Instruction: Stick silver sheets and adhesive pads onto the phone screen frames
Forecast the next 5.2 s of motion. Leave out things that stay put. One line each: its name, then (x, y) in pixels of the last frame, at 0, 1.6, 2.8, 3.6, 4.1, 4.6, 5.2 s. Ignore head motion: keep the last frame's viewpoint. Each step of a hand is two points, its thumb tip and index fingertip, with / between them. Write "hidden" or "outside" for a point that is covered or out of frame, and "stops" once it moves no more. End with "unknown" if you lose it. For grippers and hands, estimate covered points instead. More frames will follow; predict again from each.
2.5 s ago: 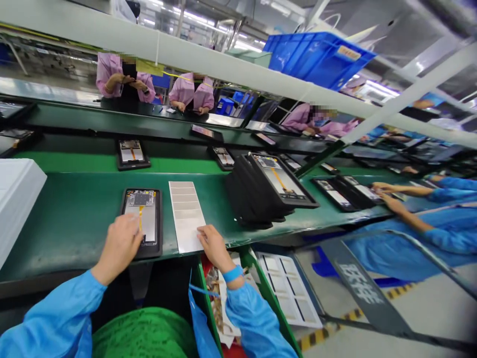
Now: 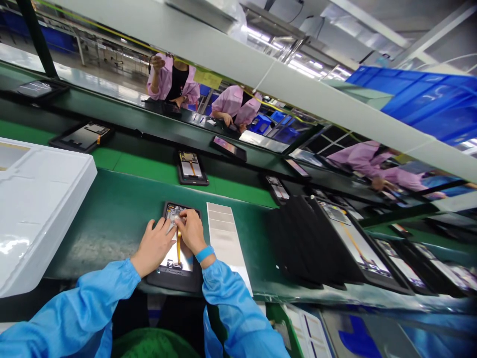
flat silver rectangular sheet: hidden (91, 227) (197, 299) (212, 321) (221, 320) (160, 299) (165, 258)
tan backing strip: hidden (114, 216) (182, 306) (274, 349) hidden hidden hidden
left hand: (174, 238)/(178, 228) (81, 213)/(79, 209) (192, 269)/(194, 255) (203, 282)/(217, 284) (211, 297)/(211, 278) (150, 277)/(145, 253) (164, 238)/(160, 238)
right hand: (179, 220)/(179, 218) (184, 289)/(177, 283) (199, 340)/(185, 332) (279, 348)/(274, 346) (219, 340)/(219, 299) (183, 290)/(179, 265) (188, 225)/(186, 216)

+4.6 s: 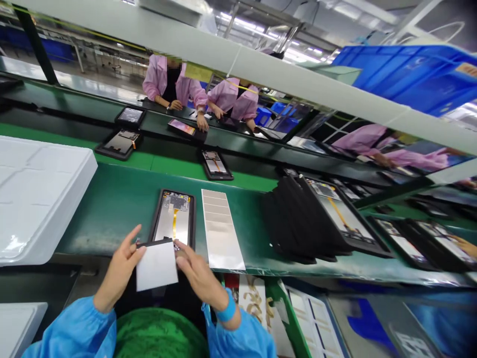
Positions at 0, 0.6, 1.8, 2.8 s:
flat silver rectangular sheet: (157, 265) (161, 233) (175, 225) (173, 227)
left hand: (147, 247)/(144, 231) (160, 216)/(157, 218) (173, 210)/(170, 212) (167, 219)/(158, 205)
right hand: (177, 256)/(173, 237) (182, 206)/(181, 200) (186, 225)/(181, 221) (184, 233)/(189, 217)

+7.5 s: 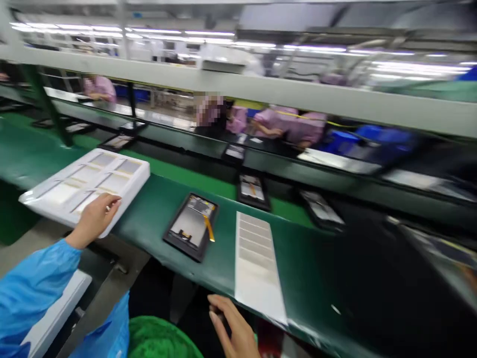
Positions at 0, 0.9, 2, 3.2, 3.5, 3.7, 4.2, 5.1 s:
flat silver rectangular sheet: hidden hidden hidden (132, 166) (132, 166) (132, 166) (132, 166) (141, 165)
clear adhesive pad: hidden hidden (264, 277) (197, 206) (196, 206) (197, 205) hidden hidden
left hand: (121, 203)/(123, 201) (243, 297)/(256, 289) (243, 297)/(256, 290) (191, 220)/(197, 213) (194, 221)/(198, 213) (192, 217)/(197, 213) (183, 215)/(186, 211) (141, 160)/(136, 158)
right hand: (214, 317)/(208, 303) (265, 293)/(258, 283) (271, 285)/(267, 287) (200, 208)/(203, 206) (201, 209)/(201, 205) (204, 207)/(204, 205) (204, 202)/(205, 203) (219, 269)/(216, 265)

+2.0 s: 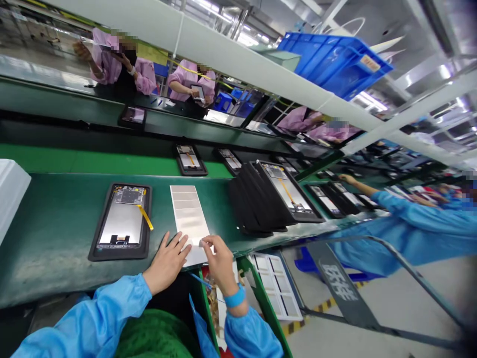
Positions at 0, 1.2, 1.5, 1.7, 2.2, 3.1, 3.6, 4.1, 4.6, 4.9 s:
flat silver rectangular sheet: hidden outside outside outside outside outside (119, 256) (140, 269) (149, 270) (162, 288)
clear adhesive pad: (198, 237) (123, 198) (121, 199) (123, 195) hidden hidden hidden hidden hidden hidden
tan backing strip: hidden hidden hidden hidden hidden outside (136, 250) (193, 242) hidden hidden
tan backing strip: hidden hidden hidden hidden hidden hidden (99, 279) (119, 291) (137, 287) (166, 273)
left hand: (187, 259)/(194, 247) (120, 218)/(126, 207) (124, 217)/(126, 205) (119, 215)/(125, 206) (105, 223)/(107, 214) outside (115, 249)/(114, 237) (138, 260)/(141, 252) (145, 252)/(147, 241) (150, 260)/(166, 256)
right hand: (203, 241)/(202, 243) (128, 198)/(130, 194) (129, 199)/(128, 194) (132, 193)/(132, 192) (130, 190)/(131, 190) (160, 268)/(157, 263) (152, 271)/(141, 268) (200, 251)/(197, 252) (147, 313)/(138, 309) (188, 271)/(183, 274)

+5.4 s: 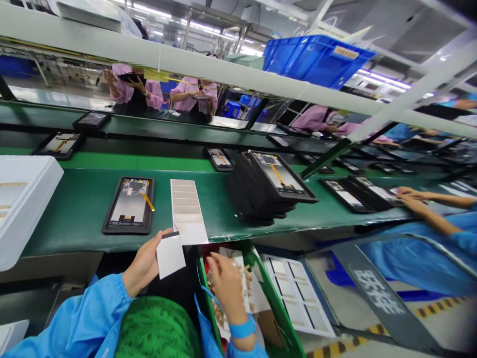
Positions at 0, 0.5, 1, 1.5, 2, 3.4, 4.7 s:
flat silver rectangular sheet: (171, 256) (148, 253) (121, 214) (131, 208) (135, 205) stops
left hand: (165, 230)/(175, 229) (136, 235)/(142, 227) (116, 199)/(114, 200) (126, 194)/(123, 195) (131, 191)/(127, 192) stops
right hand: (211, 262)/(209, 256) (157, 243)/(150, 235) (151, 206)/(155, 197) (154, 200)/(153, 192) (151, 191)/(152, 191) (147, 204)/(142, 201) (142, 210)/(139, 202)

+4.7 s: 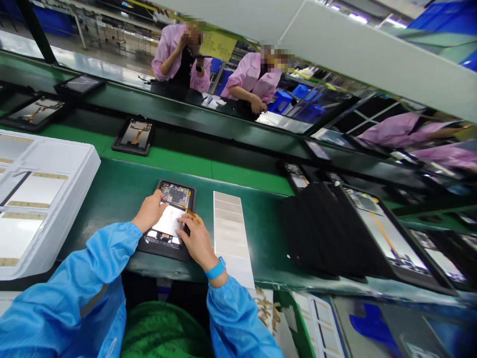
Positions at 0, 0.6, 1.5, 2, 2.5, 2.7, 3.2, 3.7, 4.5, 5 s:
black screen frame with orange flex cable: (169, 220) (169, 222) (211, 154) (220, 161) stops
black screen frame with orange flex cable: (135, 135) (135, 135) (135, 135) (183, 133) (183, 204) (183, 235) (175, 237) stops
flat silver rectangular sheet: (170, 221) (168, 223) (212, 153) (219, 162) stops
clear adhesive pad: hidden hidden hidden hidden hidden hidden hidden (229, 261) (172, 210) (173, 207)
left hand: (166, 203)/(164, 201) (162, 206)/(157, 197) (195, 148)/(190, 144) (164, 139)/(152, 141) unknown
right hand: (179, 231)/(177, 220) (179, 230)/(178, 221) (206, 236)/(205, 229) unknown

